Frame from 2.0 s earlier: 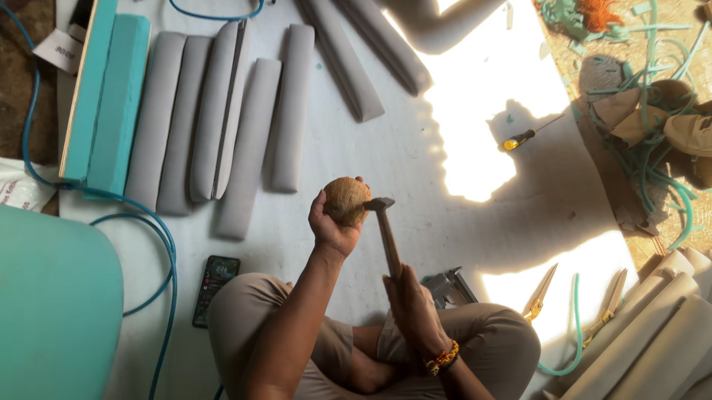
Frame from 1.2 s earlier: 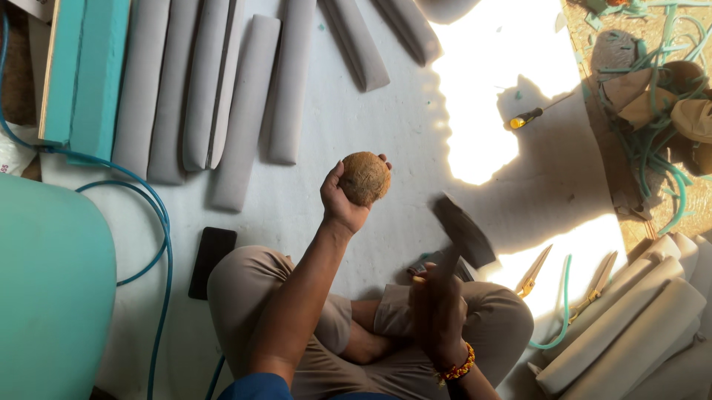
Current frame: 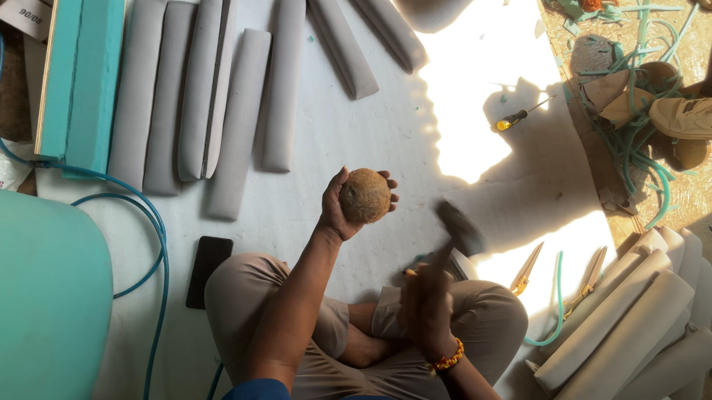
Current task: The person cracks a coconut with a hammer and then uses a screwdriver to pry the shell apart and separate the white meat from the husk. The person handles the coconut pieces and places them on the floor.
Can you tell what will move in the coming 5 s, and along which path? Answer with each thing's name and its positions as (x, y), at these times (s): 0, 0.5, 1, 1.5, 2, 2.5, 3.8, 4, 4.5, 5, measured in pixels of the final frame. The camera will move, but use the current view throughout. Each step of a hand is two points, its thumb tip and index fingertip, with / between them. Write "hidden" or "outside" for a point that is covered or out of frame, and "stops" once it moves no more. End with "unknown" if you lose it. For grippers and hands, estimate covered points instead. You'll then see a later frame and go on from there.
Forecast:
wooden-handled hammer: (443, 258) (416, 239) (412, 247) (461, 257) (397, 248) (400, 250) (423, 249) (433, 254) (470, 254) (475, 244)
coconut piece with brown shell and white meat: (364, 196) (369, 203) (368, 211) (363, 198) (352, 196) (355, 195) (365, 205) (371, 202) (373, 204) (368, 209)
left hand: (342, 169)/(383, 177) (360, 179)/(388, 189) (367, 184)/(391, 192) (342, 169)/(376, 169) (330, 171)/(359, 164) (331, 175)/(360, 170) (357, 188)/(380, 176) (361, 189)/(380, 182) (360, 195)/(375, 195) (354, 178)/(378, 184)
right hand: (411, 286)/(411, 272) (400, 285)/(408, 280) (400, 289)/(404, 286) (414, 289)/(424, 278) (386, 287)/(395, 283) (385, 285)/(397, 274) (394, 296)/(403, 283) (401, 296)/(410, 283) (416, 291)/(424, 282) (424, 276)/(427, 261)

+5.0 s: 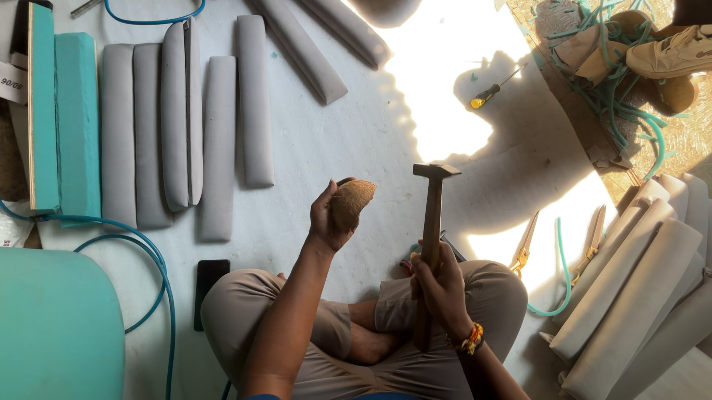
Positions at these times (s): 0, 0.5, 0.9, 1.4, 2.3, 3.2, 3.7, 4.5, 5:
wooden-handled hammer: (432, 228) (458, 190) (480, 208) (470, 216) stops
yellow and black screwdriver: (495, 89) (495, 89) (495, 89) (504, 67) (375, 195) (371, 182) (379, 185) stops
coconut piece with brown shell and white meat: (350, 203) (365, 209) (388, 211) (362, 205) (326, 174) (328, 174) (328, 174) (328, 178) (331, 180)
left hand: (331, 176)/(356, 177) (352, 194)/(365, 189) (370, 195)/(398, 207) (355, 183)/(364, 196) (325, 153)/(325, 157) (325, 154)/(330, 160) stops
right hand: (415, 260)/(417, 244) (449, 191)/(451, 191) (480, 219)/(494, 221) (463, 94)/(479, 81) (379, 228)/(377, 212) (378, 213)/(369, 199) (382, 216)/(372, 202) (380, 212)/(373, 199) (380, 219)/(375, 202)

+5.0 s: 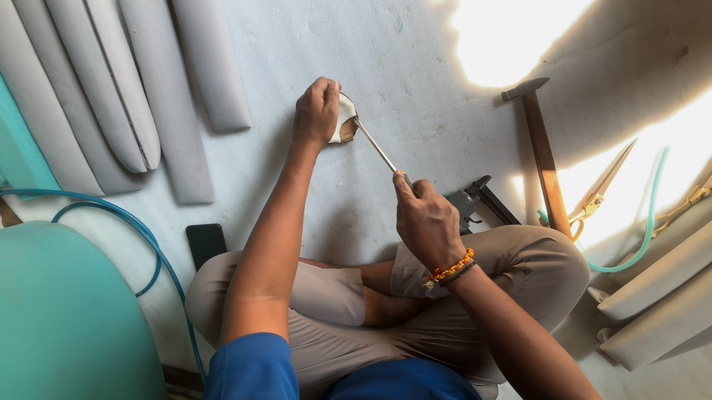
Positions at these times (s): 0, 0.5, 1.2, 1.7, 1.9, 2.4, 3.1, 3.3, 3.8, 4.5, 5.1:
left hand: (335, 83)/(339, 90) (338, 81)/(337, 90) (319, 84)/(326, 82) (319, 79)/(328, 77) (318, 84)/(328, 82) (325, 78)/(333, 81) (326, 78)/(335, 81) (327, 81)/(335, 83) (332, 81)/(335, 82) (347, 87)/(343, 88) (348, 85)/(346, 91)
right hand: (403, 194)/(396, 168) (401, 192)/(394, 166) (392, 193)/(388, 168) (397, 186)/(396, 167) (407, 187)/(403, 167) (400, 191)/(398, 172) (398, 183)/(409, 180) (399, 184)/(411, 179) (387, 188)/(402, 188) (398, 198)/(410, 176) (416, 188)/(419, 165)

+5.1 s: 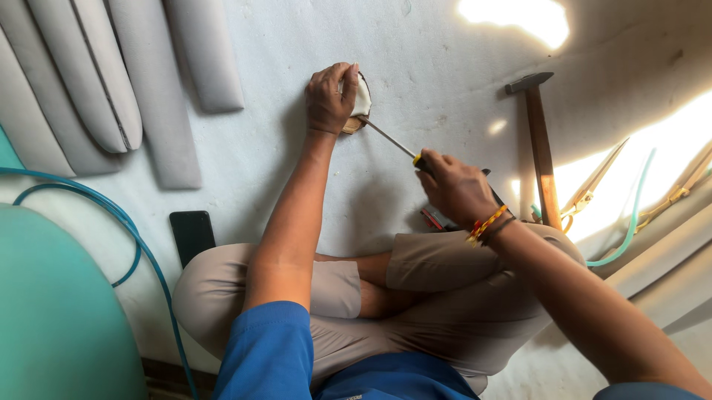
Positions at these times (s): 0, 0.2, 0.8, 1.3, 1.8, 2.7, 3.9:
yellow and black screwdriver: (415, 157) (416, 158) (401, 172) (402, 175) (397, 193) (404, 180) (394, 170)
left hand: (354, 65)/(351, 72) (355, 67)/(349, 77) (354, 68)/(349, 76) (357, 66)/(351, 68) (348, 65)/(348, 55) (361, 71)/(352, 63) (350, 64)/(350, 62)
right hand: (420, 176)/(425, 153) (415, 172)/(422, 157) (400, 192)/(410, 177) (403, 200)/(415, 184) (398, 212)/(403, 183) (406, 195)/(409, 170) (396, 189)/(398, 163)

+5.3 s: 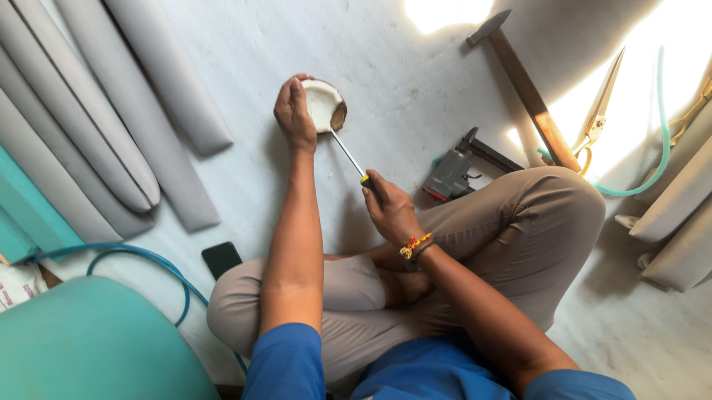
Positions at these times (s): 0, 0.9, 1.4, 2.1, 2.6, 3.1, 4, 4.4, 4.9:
yellow and black screwdriver: (364, 176) (361, 174) (375, 176) (400, 170) (390, 166) (392, 162) stops
coconut piece with brown shell and white meat: (324, 106) (320, 105) (327, 105) (330, 110) (333, 112) (338, 115) (334, 111) (335, 112) (324, 121)
left hand: (293, 80)/(307, 74) (284, 78)/(300, 73) (296, 83)/(302, 76) (308, 78)/(314, 79) (311, 76)/(319, 83) (314, 73)/(324, 84) (304, 75)/(319, 80) (312, 78)/(315, 79) (298, 88)/(305, 90)
right hand: (364, 189)/(367, 167) (362, 188)/(369, 168) (376, 197)/(384, 167) (403, 190)/(406, 161) (392, 181)/(395, 157) (394, 175)/(399, 158) (384, 174)/(396, 164) (387, 178)/(396, 163) (395, 176)/(402, 164)

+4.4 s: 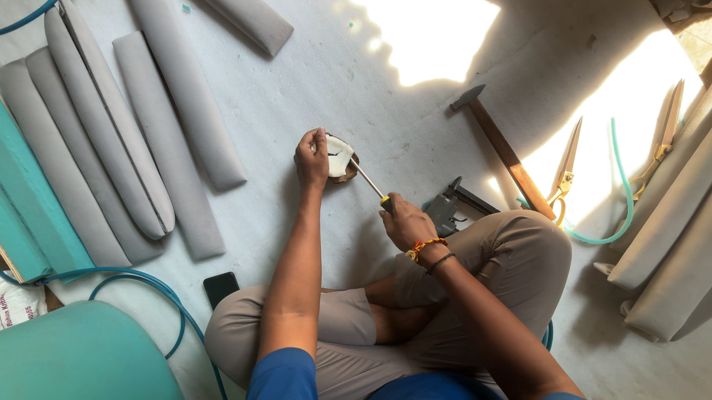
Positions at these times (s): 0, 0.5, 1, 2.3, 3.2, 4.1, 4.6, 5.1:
yellow and black screwdriver: (383, 197) (384, 195) (382, 186) (378, 164) (435, 129) (369, 218) stops
coconut piece with brown shell and white meat: (338, 158) (329, 165) (322, 171) (334, 175) (317, 172) (319, 171) (322, 170) (323, 165)
coconut shell fragment with white meat: hidden hidden hidden (349, 194) (403, 146) (396, 137) stops
left hand: (321, 129)/(323, 132) (308, 136)/(314, 139) (302, 145)/(301, 145) (311, 153)/(323, 155) (297, 151)/(306, 155) (314, 157)/(309, 153) (311, 149)/(309, 151) (312, 144)/(310, 149)
right hand: (382, 212)/(390, 200) (390, 211)/(395, 202) (392, 200)/(395, 190) (365, 192)/(360, 175) (416, 137)/(424, 144) (375, 232)/(377, 212) (370, 231)/(372, 210) (372, 230)/(372, 208)

